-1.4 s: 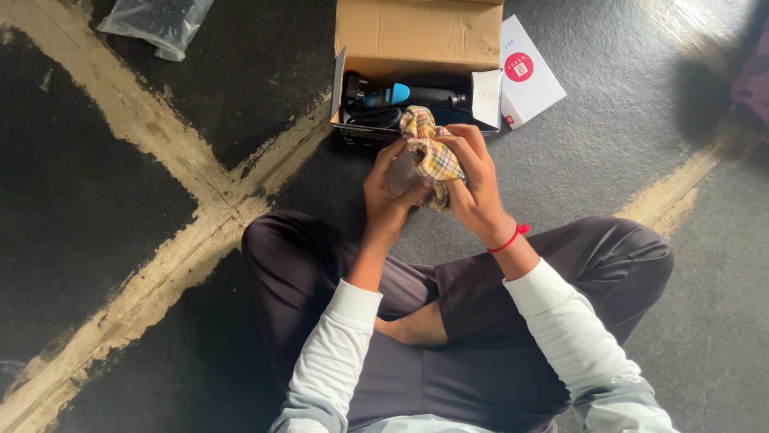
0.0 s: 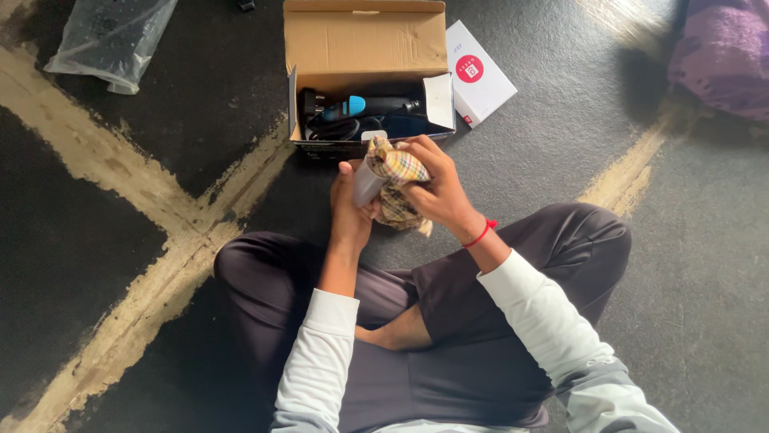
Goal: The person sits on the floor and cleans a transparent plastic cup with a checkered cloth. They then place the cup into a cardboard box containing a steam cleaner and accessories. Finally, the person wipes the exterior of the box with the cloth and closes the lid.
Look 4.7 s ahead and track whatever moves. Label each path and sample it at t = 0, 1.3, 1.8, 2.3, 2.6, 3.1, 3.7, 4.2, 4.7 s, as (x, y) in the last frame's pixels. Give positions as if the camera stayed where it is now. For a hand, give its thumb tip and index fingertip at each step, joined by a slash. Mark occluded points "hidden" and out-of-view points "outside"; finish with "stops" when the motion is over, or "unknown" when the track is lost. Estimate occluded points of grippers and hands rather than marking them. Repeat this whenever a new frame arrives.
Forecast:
translucent plastic cup: (368, 182) (347, 154) (358, 150) (366, 158) (378, 159) (393, 146) (386, 146) (374, 155) (374, 168)
yellow checkered cloth: (400, 180) (386, 177) (381, 165) (398, 166) (412, 166) (425, 155) (419, 154) (414, 153) (423, 156)
left hand: (339, 167)/(373, 164) (363, 174)/(346, 143) (381, 179)/(362, 137) (350, 164)/(369, 148) (360, 167)/(376, 142) (412, 241)/(372, 209) (424, 238)/(387, 208) (392, 184)/(342, 142) (372, 176)/(359, 161)
right hand: (405, 184)/(397, 152) (412, 189)/(392, 153) (401, 196)/(393, 155) (395, 174)/(399, 143) (414, 175)/(416, 138) (427, 156)/(442, 126) (427, 166)/(441, 131) (412, 166)/(420, 141) (422, 160)/(430, 134)

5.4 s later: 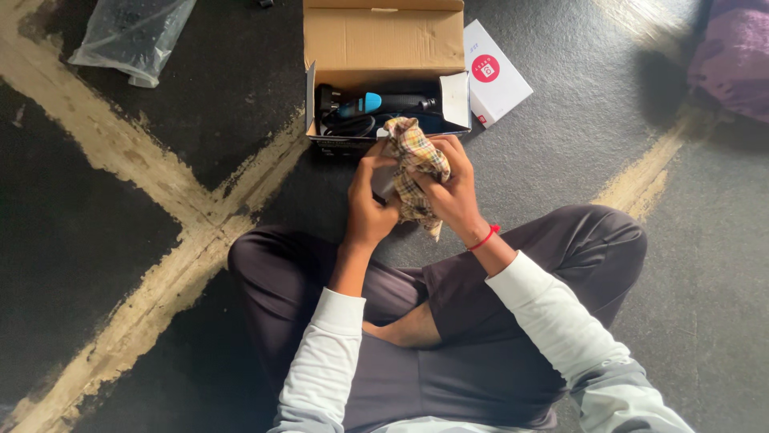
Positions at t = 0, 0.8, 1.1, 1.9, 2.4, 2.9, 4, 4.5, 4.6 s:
translucent plastic cup: (384, 178) (385, 174) (379, 173) (365, 164) (373, 168) (391, 170) (383, 171) (387, 168) (386, 164)
left hand: (397, 188)/(391, 161) (402, 188)/(384, 138) (404, 184)/(375, 140) (388, 169)/(348, 138) (395, 176)/(358, 140) (395, 176)/(366, 132) (364, 165)/(382, 153) (377, 165)/(376, 143) (389, 169)/(378, 140)
right hand: (411, 172)/(414, 148) (424, 174)/(420, 145) (430, 173)/(425, 144) (426, 160)/(429, 145) (415, 175)/(417, 153) (422, 171)/(416, 150) (414, 191)/(410, 129) (411, 177)/(418, 130) (412, 173)/(417, 133)

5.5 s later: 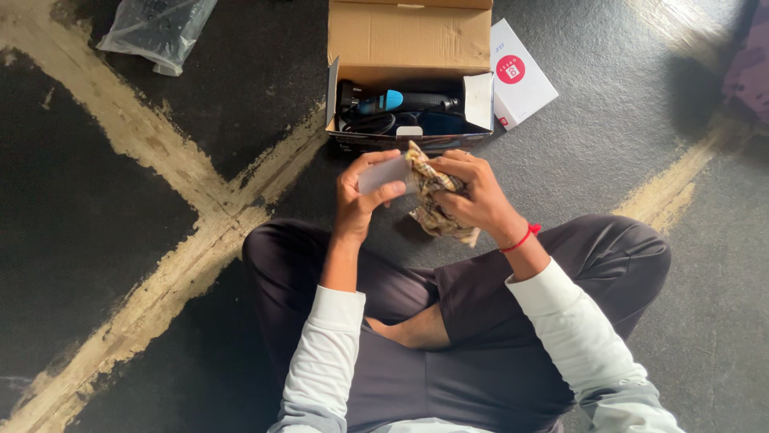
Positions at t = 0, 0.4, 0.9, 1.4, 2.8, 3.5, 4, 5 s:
yellow checkered cloth: (440, 195) (445, 208) (445, 206) (433, 208) (436, 194) (444, 199) (444, 196) (423, 173)
left hand: (400, 187)/(397, 156) (402, 197)/(407, 167) (408, 206)/(410, 172) (390, 187)/(385, 158) (395, 186)/(391, 155) (411, 194)/(400, 160) (410, 192)/(398, 157) (401, 183)/(383, 149)
right hand: (438, 195)/(427, 164) (445, 191)/(435, 169) (442, 187)/(440, 165) (433, 186)/(416, 167) (432, 163)/(430, 156) (427, 170)/(426, 161) (431, 183)/(424, 155) (414, 189)/(418, 143)

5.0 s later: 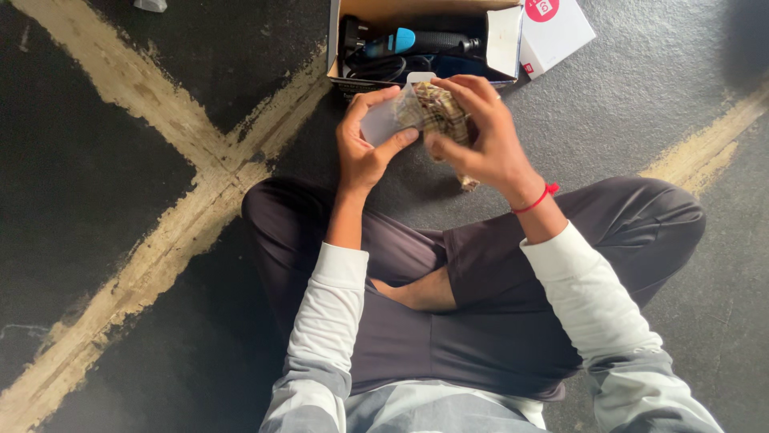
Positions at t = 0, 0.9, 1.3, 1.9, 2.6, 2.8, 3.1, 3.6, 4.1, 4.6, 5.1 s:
translucent plastic cup: (390, 119) (406, 134) (402, 119) (395, 123) (412, 134) (410, 132) (400, 117) (392, 108) (400, 118) (415, 122) (400, 113)
yellow checkered cloth: (442, 121) (451, 147) (449, 121) (450, 140) (449, 156) (449, 154) (446, 124) (435, 112) (453, 129) (455, 137) (456, 111)
left hand: (417, 133)/(397, 93) (429, 160)/(421, 119) (429, 137)/(413, 94) (417, 141)/(403, 99) (434, 159)/(421, 115) (434, 153)/(417, 110) (425, 136)/(394, 85) (410, 122)/(380, 89) (420, 141)/(397, 99) (436, 142)/(415, 100) (422, 130)/(396, 94)
right hand: (431, 140)/(438, 85) (446, 143)/(436, 126) (457, 121)/(449, 84) (460, 143)/(432, 103) (458, 145)/(441, 120) (451, 142)/(438, 118) (454, 129)/(443, 86) (419, 152)/(438, 79) (461, 133)/(446, 102) (443, 134)/(438, 109) (451, 123)/(449, 78)

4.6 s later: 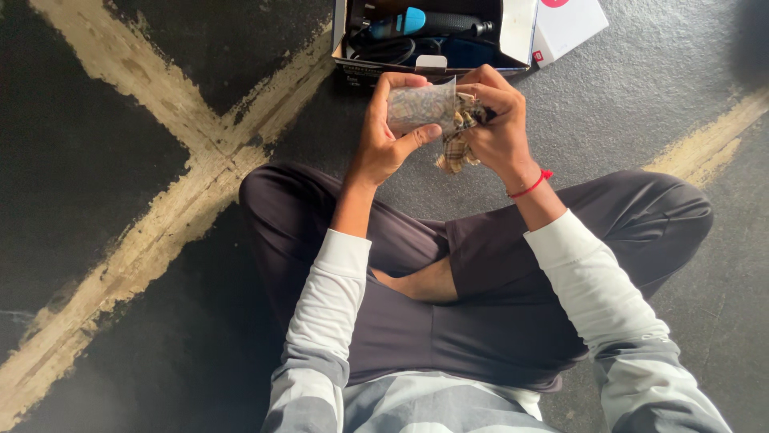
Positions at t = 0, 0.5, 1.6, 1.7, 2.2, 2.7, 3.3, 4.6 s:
translucent plastic cup: (422, 108) (407, 98) (422, 112) (411, 104) (398, 105) (415, 111) (417, 111) (412, 101)
yellow checkered cloth: (463, 125) (465, 98) (475, 145) (470, 128) (443, 106) (466, 137) (475, 141) (473, 126)
left hand: (443, 130)/(422, 84) (429, 117)/(403, 78) (439, 140)/(422, 96) (432, 124)/(412, 84) (410, 110)/(398, 83) (433, 132)/(416, 93) (437, 134)/(419, 90) (396, 90)/(400, 60)
right hand: (450, 121)/(446, 96) (460, 111)/(460, 62) (469, 118)/(455, 102) (460, 112)/(460, 79) (446, 124)/(434, 90) (451, 124)/(448, 102) (459, 113)/(451, 113) (460, 98)/(455, 96)

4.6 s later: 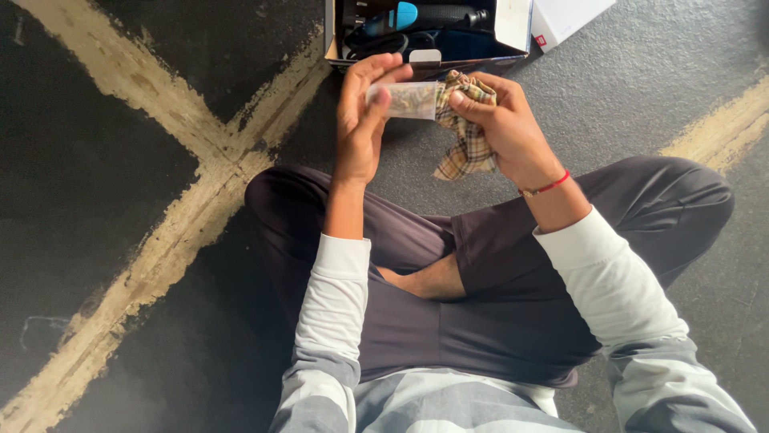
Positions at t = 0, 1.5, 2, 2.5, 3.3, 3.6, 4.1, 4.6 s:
translucent plastic cup: (402, 100) (360, 104) (386, 117) (410, 88) (416, 72) (420, 69) (389, 25) (359, 8)
yellow checkered cloth: (465, 123) (444, 121) (441, 102) (442, 151) stops
cardboard box with steam cleaner: (428, 17) (428, 17) (428, 17) (428, 17) (428, 17) (428, 17) (428, 17) outside
left hand: (385, 91)/(388, 60) (305, 79)/(356, 93) (345, 75)/(389, 94) (393, 85)/(400, 73) (418, 99)/(383, 63) (421, 105)/(389, 65) (385, 62)/(352, 25) (357, 45)/(324, 10)
right hand: (452, 94)/(447, 93) (448, 121)/(454, 91) (436, 115)/(437, 85) (432, 106)/(441, 85) (453, 86)/(457, 78) (460, 77)/(462, 66) (449, 46)/(448, 36) (486, 49)/(506, 6)

